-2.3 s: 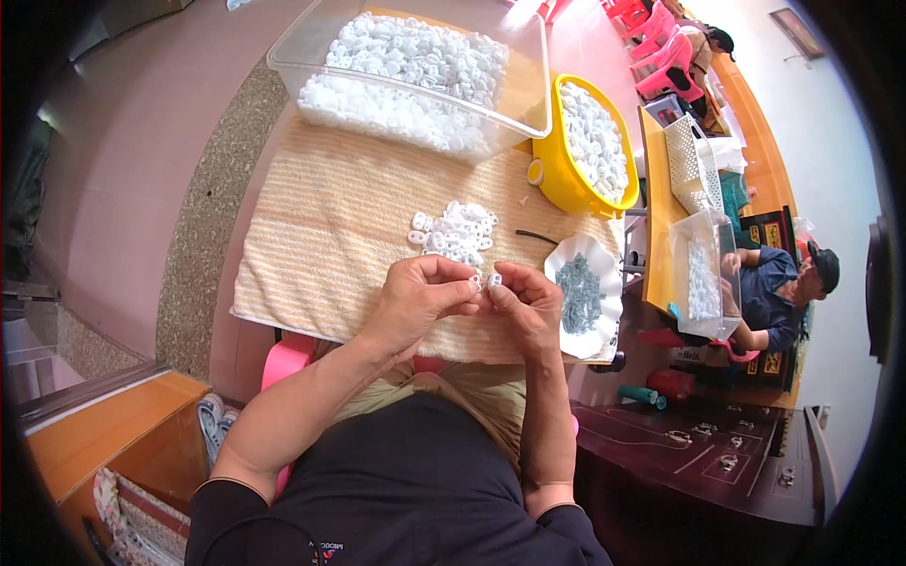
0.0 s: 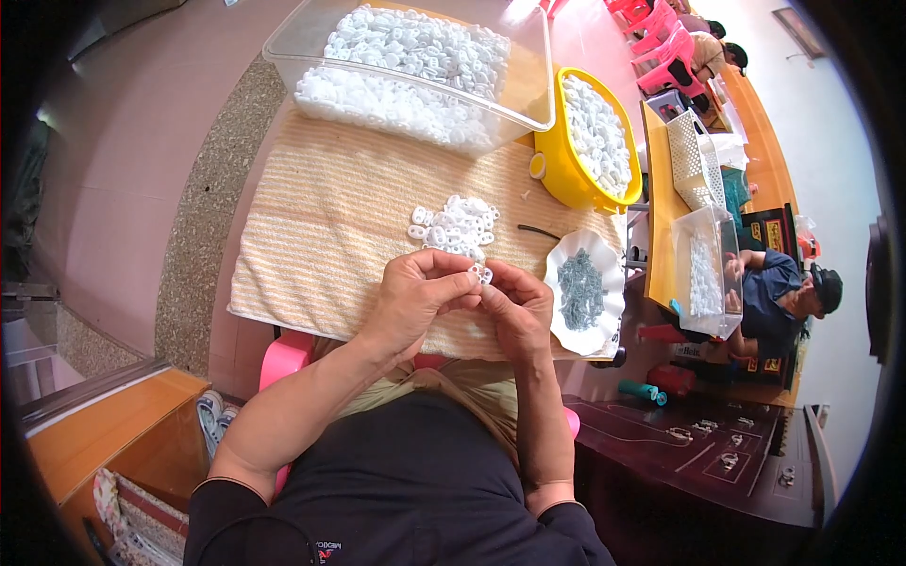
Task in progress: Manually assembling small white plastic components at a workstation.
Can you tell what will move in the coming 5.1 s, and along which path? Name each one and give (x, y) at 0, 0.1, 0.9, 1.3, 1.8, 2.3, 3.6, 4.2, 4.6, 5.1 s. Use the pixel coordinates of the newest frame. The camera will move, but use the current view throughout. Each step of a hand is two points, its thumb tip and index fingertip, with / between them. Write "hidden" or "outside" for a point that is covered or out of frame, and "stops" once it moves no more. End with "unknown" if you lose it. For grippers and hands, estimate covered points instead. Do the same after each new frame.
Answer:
white oval plastic cover with holes: (486, 276) (486, 276) (494, 276) (494, 278) (491, 280) (491, 284) (491, 286) (498, 291) stops
left hand: (471, 275)/(472, 267) (471, 275)/(473, 267) (473, 278)/(472, 269) (473, 281)/(472, 272) (474, 281)/(474, 274) (473, 284)/(474, 276) (478, 284)/(481, 279) (486, 288)/(484, 288) stops
right hand: (485, 288)/(485, 263) (485, 287)/(484, 263) (497, 288)/(496, 261) (497, 290)/(495, 263) (496, 293)/(493, 266) (497, 294)/(492, 268) (494, 298)/(491, 270) (500, 305)/(498, 275) (492, 310)/(496, 281) (492, 308)/(497, 288)

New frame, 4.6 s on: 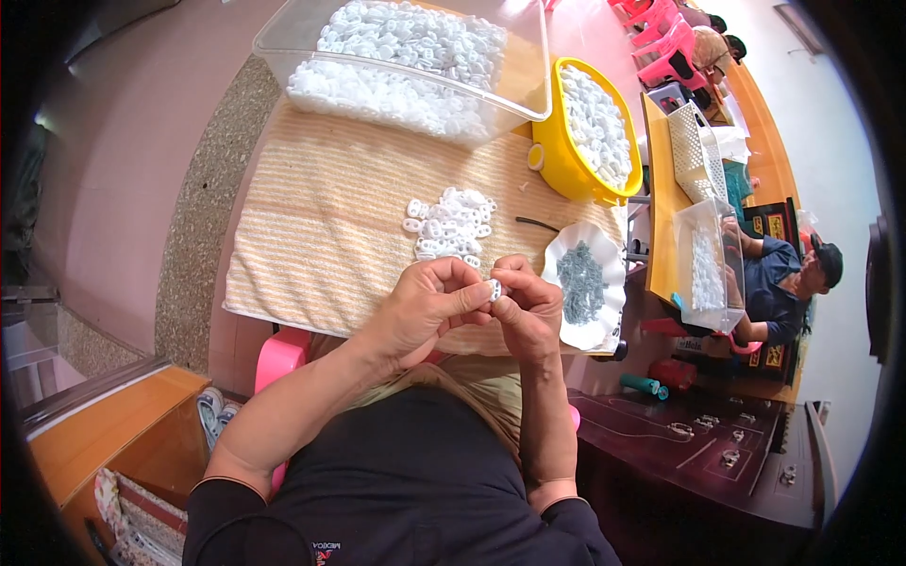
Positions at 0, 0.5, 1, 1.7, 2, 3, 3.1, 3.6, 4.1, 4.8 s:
white oval plastic cover with holes: (494, 289) (496, 288) (627, 162) hidden hidden hidden hidden hidden hidden hidden
white oval plastic base: hidden hidden hidden hidden hidden hidden hidden hidden (485, 236) (462, 247)
left hand: (484, 286)/(482, 289) (485, 287)/(484, 289) (466, 259)/(470, 264) (447, 237)/(453, 245) (448, 237)/(451, 244) (444, 233)/(446, 242) (442, 233)/(445, 241) (443, 234)/(445, 240) (456, 239)/(457, 235) (460, 247)/(460, 246)
right hand: (490, 305)/(493, 275) (490, 302)/(495, 282) (624, 174)/(628, 165) (509, 265)/(509, 250) (494, 291)/(494, 278) (509, 242)/(510, 231) (508, 232)/(507, 219) (502, 208)/(499, 205) (494, 243)/(497, 238) (477, 263)/(477, 259)

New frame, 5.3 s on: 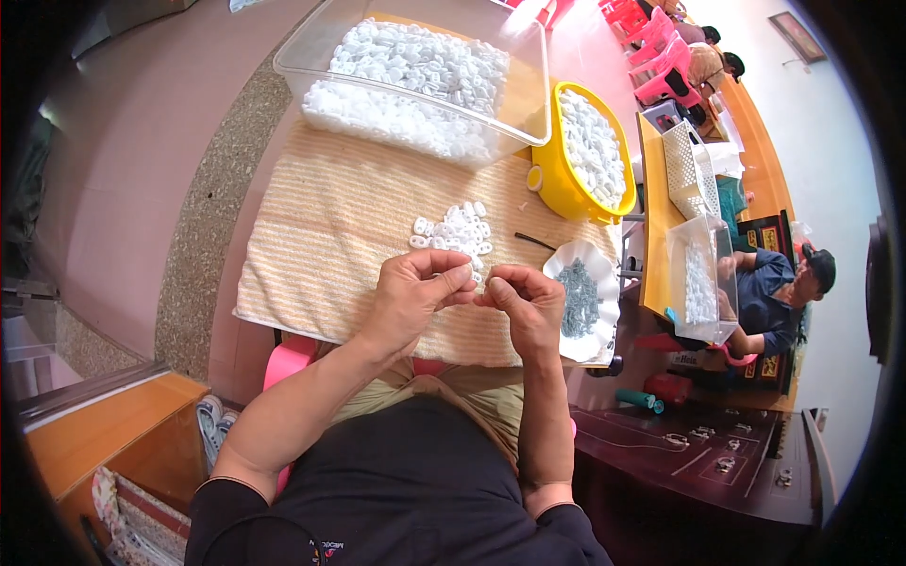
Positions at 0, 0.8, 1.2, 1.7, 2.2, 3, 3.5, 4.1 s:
white oval plastic base: (473, 266) (477, 271) (480, 278) (484, 283) (483, 288) (486, 290) hidden hidden
left hand: (464, 268)/(467, 263) (469, 277)/(473, 267) (473, 280)/(478, 270) (475, 286)/(475, 277) (477, 287)/(477, 277) (479, 289)/(485, 281) (483, 297)/(482, 293) (479, 291)/(480, 283)
right hand: (494, 280)/(493, 277) (496, 285)/(497, 284) (501, 284)/(502, 284) (501, 286)/(501, 285) (498, 292)/(501, 287) (491, 294)/(496, 291) (489, 303)/(493, 300) (498, 292)/(494, 287)

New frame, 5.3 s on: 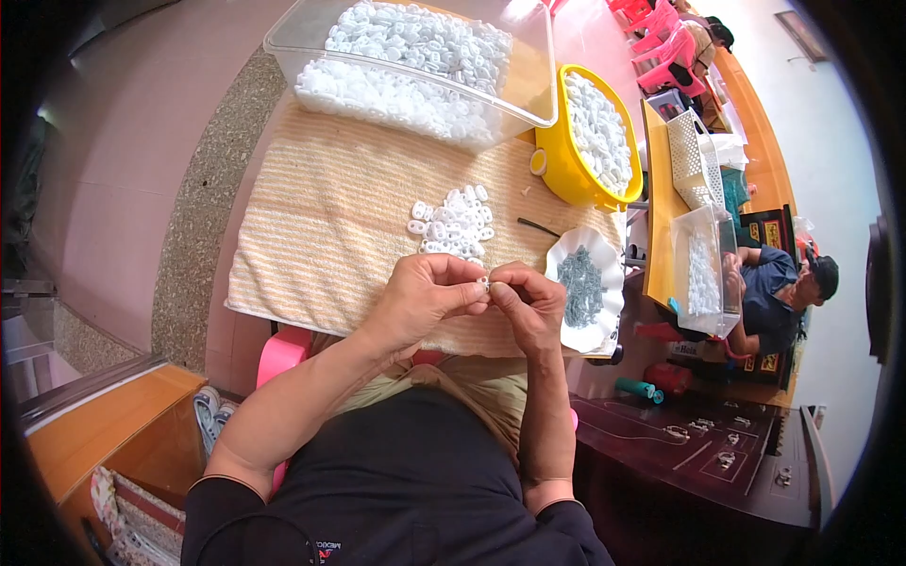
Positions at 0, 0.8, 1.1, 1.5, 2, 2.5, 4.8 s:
white oval plastic cover with holes: hidden hidden hidden hidden hidden (484, 238) (496, 278)
right hand: (495, 285)/(493, 281) (493, 285)/(489, 290) (490, 286)/(486, 290) (493, 282)/(490, 280) (503, 271)/(498, 265) (495, 242)/(498, 227) (493, 288)/(493, 265)

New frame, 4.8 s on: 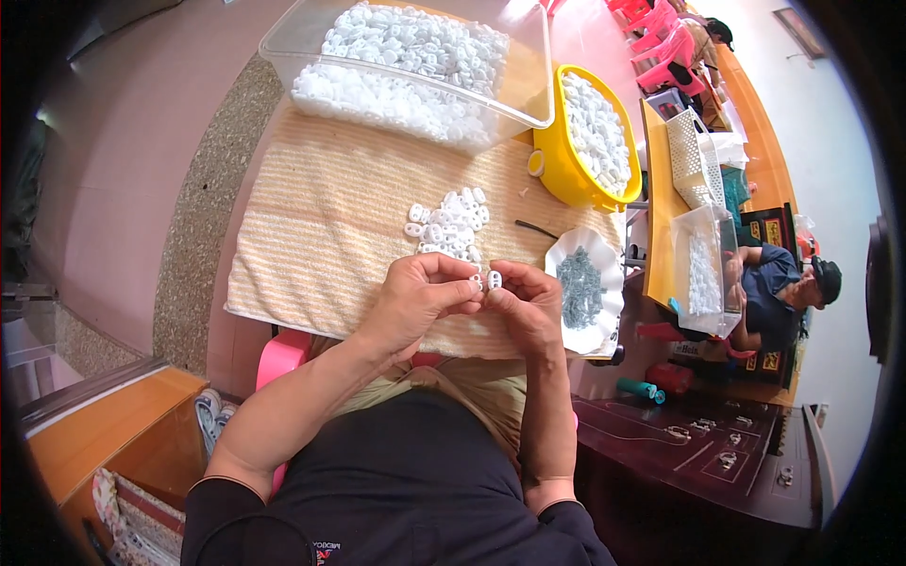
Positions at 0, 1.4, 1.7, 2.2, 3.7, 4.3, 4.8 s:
white oval plastic cover with holes: (494, 280) (490, 289) (490, 290) (490, 292) (498, 300) (503, 298) (615, 175)

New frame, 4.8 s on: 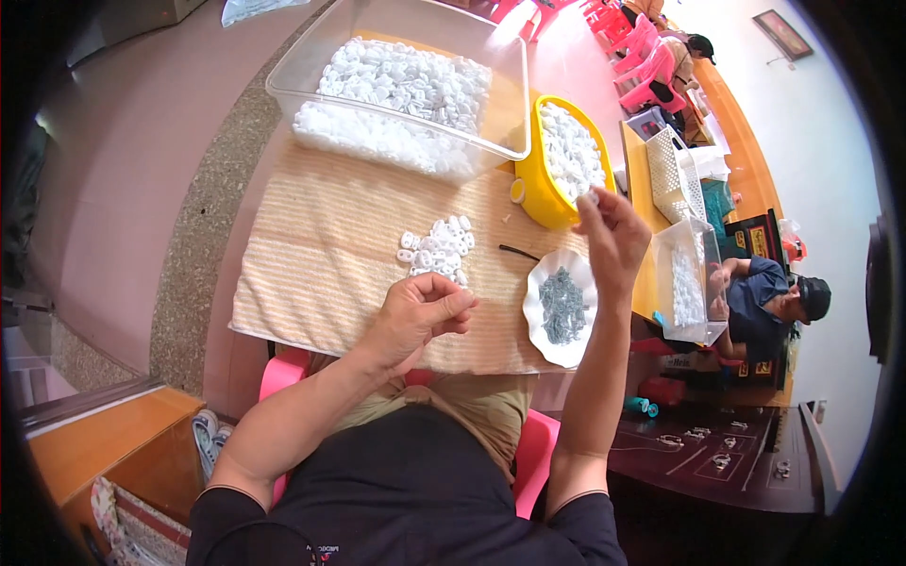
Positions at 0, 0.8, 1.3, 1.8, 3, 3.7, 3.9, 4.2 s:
small white plastic piece: hidden (466, 247) (471, 265) (461, 263) (461, 275) (470, 288) (469, 288) hidden
left hand: (464, 295)/(464, 296) (441, 268)/(440, 274) (436, 263)/(436, 270) (433, 260)/(432, 266) (456, 279)/(459, 278) (466, 294)/(470, 291) (464, 291)/(467, 293) (462, 286)/(465, 286)
right hand: (583, 198)/(588, 190) (474, 258)/(472, 239) (475, 271)/(474, 259) (472, 268)/(471, 258) (467, 283)/(463, 278) (479, 287)/(469, 293) (479, 298)/(475, 300) (543, 316)/(548, 309)

